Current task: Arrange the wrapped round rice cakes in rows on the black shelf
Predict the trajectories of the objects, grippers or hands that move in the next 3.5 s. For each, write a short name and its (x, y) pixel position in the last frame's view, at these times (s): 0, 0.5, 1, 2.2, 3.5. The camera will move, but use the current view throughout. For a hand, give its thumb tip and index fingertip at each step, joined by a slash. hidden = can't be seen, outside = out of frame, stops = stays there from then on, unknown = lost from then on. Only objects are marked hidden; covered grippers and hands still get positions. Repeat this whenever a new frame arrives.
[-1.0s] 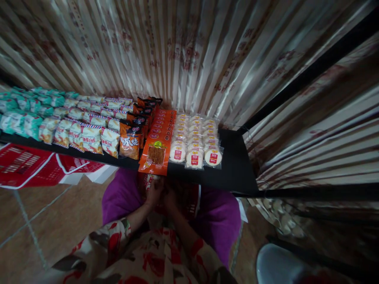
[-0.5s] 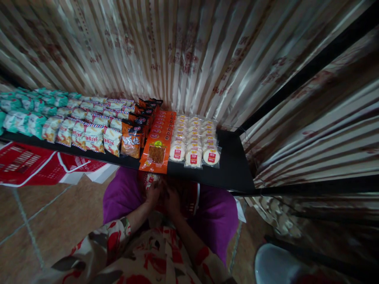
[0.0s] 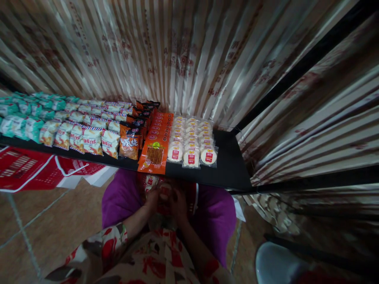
wrapped round rice cake with red label: (165, 192) (171, 194) (178, 201) (202, 180) (209, 164)
left hand: (163, 191)/(162, 187) (168, 197)/(168, 191) (177, 202)/(177, 198) (195, 184)/(197, 178) (203, 174)/(205, 167)
right hand: (171, 194)/(172, 188) (177, 196)/(178, 191) (185, 199)/(184, 190) (211, 178)/(210, 174) (219, 162)/(218, 160)

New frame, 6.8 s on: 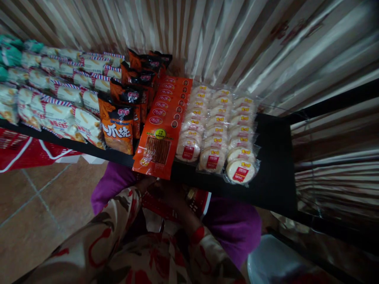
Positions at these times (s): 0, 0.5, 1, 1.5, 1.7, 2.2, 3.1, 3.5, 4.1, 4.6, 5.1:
wrapped round rice cake with red label: hidden hidden hidden hidden hidden (172, 193) (183, 201) (195, 196) (211, 179) (212, 175) (213, 173)
right hand: (156, 191)/(157, 192) (161, 193)/(158, 182) (178, 195)/(172, 190) (176, 202)/(171, 198) (177, 201)/(171, 196) (178, 199)/(175, 194) (191, 210)/(190, 199) (205, 208)/(206, 193) (216, 198)/(221, 184) (216, 192)/(222, 179) (213, 192)/(220, 177)

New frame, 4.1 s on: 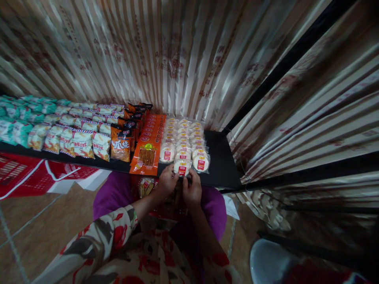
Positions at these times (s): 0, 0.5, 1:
left hand: (177, 173)/(176, 167) (178, 170)/(177, 163) (178, 168)/(177, 158)

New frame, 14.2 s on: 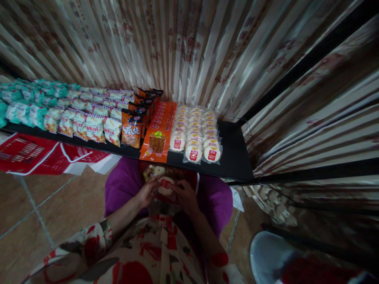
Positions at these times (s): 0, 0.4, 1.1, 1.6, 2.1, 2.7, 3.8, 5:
wrapped round rice cake with red label: (166, 185) (167, 187) (169, 191) (170, 172) (176, 161) (176, 154) (178, 150) (177, 150)
left hand: (162, 185)/(163, 176) (161, 184)/(163, 181) (165, 195)/(168, 187) (168, 178)/(166, 172) (169, 163)/(170, 162) (168, 156)/(167, 159) (171, 151)/(171, 152) (175, 155)/(175, 155)
right hand: (176, 191)/(168, 186) (177, 187)/(170, 184) (178, 176)/(173, 170) (177, 177)/(180, 169) (184, 165)/(184, 162) (179, 163)/(182, 153) (177, 166)/(177, 156) (194, 163)/(194, 155)

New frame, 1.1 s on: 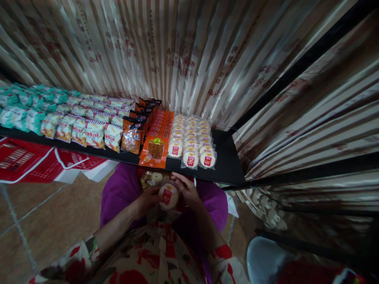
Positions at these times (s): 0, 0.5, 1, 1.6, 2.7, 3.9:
wrapped round rice cake with red label: (168, 196) (169, 177) (175, 166) (174, 160) (176, 156) (175, 156)
left hand: (165, 199)/(168, 192) (168, 182)/(165, 177) (168, 169)/(169, 168) (166, 162)/(166, 165) (169, 157)/(169, 158) (173, 160)/(173, 161)
right hand: (177, 181)/(172, 175) (176, 182)/(179, 174) (182, 170)/(182, 167) (177, 168)/(180, 159) (175, 171)/(175, 162) (192, 169)/(191, 161)

